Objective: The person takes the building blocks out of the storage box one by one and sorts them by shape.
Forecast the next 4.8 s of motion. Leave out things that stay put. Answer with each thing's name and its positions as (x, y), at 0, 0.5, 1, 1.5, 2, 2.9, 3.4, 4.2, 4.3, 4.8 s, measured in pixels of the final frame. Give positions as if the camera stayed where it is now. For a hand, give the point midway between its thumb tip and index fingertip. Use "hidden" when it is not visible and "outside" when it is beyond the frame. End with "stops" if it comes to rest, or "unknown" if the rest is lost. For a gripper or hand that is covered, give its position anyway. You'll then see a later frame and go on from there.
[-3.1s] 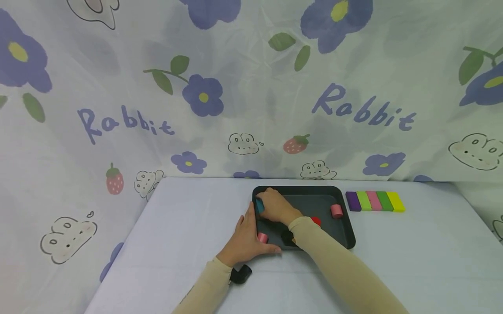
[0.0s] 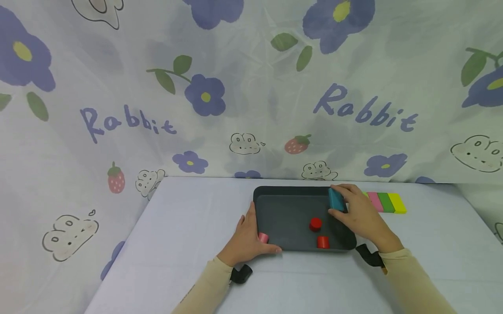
teal rectangular block: (336, 200) (351, 199) (363, 201) (380, 202) (395, 201) (408, 200) (411, 200) (409, 201) stops
right hand: (325, 200) (339, 199) (352, 201) (368, 203) (382, 202) (398, 202) stops

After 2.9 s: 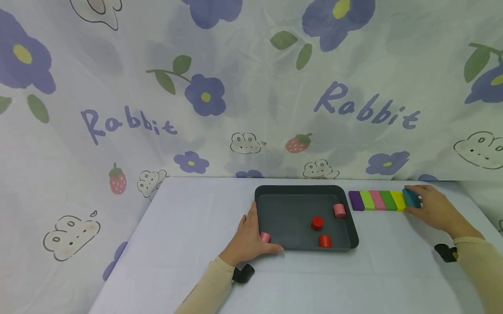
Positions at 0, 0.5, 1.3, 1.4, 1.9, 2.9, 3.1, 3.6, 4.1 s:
right hand: (401, 201) (404, 201) (401, 203) (401, 203) (402, 204) (401, 204) (402, 201) (387, 196) (367, 197)

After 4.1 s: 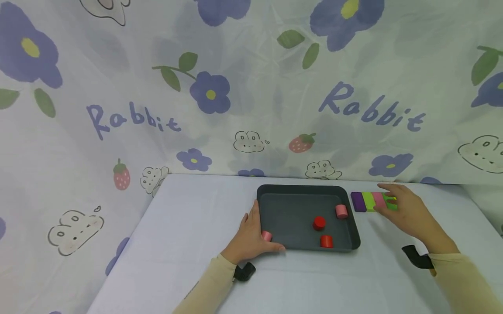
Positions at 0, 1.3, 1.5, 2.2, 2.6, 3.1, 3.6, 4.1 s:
pink cylinder block: (341, 211) (341, 211) (341, 211) (339, 215) (338, 217) (334, 225) stops
right hand: (370, 198) (329, 205) (328, 208) (325, 220) (329, 223) (327, 228) stops

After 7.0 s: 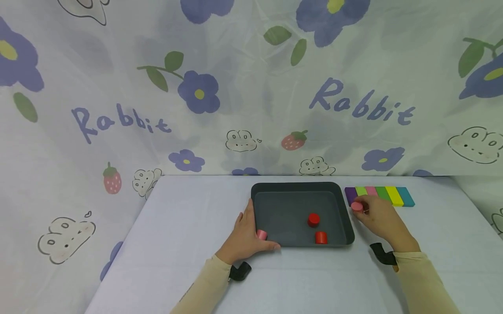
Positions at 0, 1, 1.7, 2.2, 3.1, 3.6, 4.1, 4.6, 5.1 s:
right hand: (347, 210) (348, 213) (345, 206) (337, 203) (311, 210) (306, 213) (306, 220) (306, 222) (308, 219)

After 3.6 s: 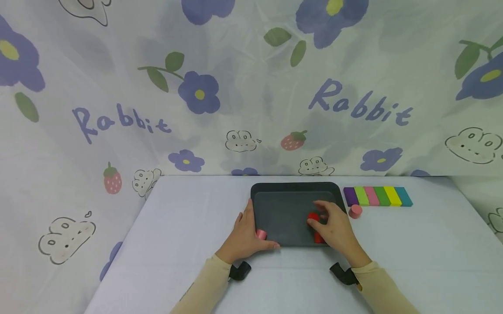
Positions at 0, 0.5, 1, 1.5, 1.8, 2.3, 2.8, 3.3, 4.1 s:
red cylinder block: (313, 218) (312, 219) (313, 219) (316, 215) (319, 213) (330, 208) (342, 205) (355, 201) (368, 201)
right hand: (305, 213) (305, 220) (305, 222) (307, 218) (311, 216) (322, 211) (335, 206) (348, 203) (361, 203)

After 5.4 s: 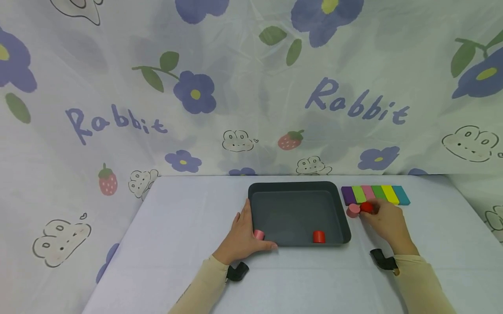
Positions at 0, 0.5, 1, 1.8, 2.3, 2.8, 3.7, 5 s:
red cylinder block: (319, 236) (319, 236) (319, 236) (319, 236) (319, 236) (319, 236) (319, 233) (326, 222)
right hand: (359, 211) (359, 211) (360, 211) (351, 203) (334, 207) (321, 215) (308, 235) (315, 224)

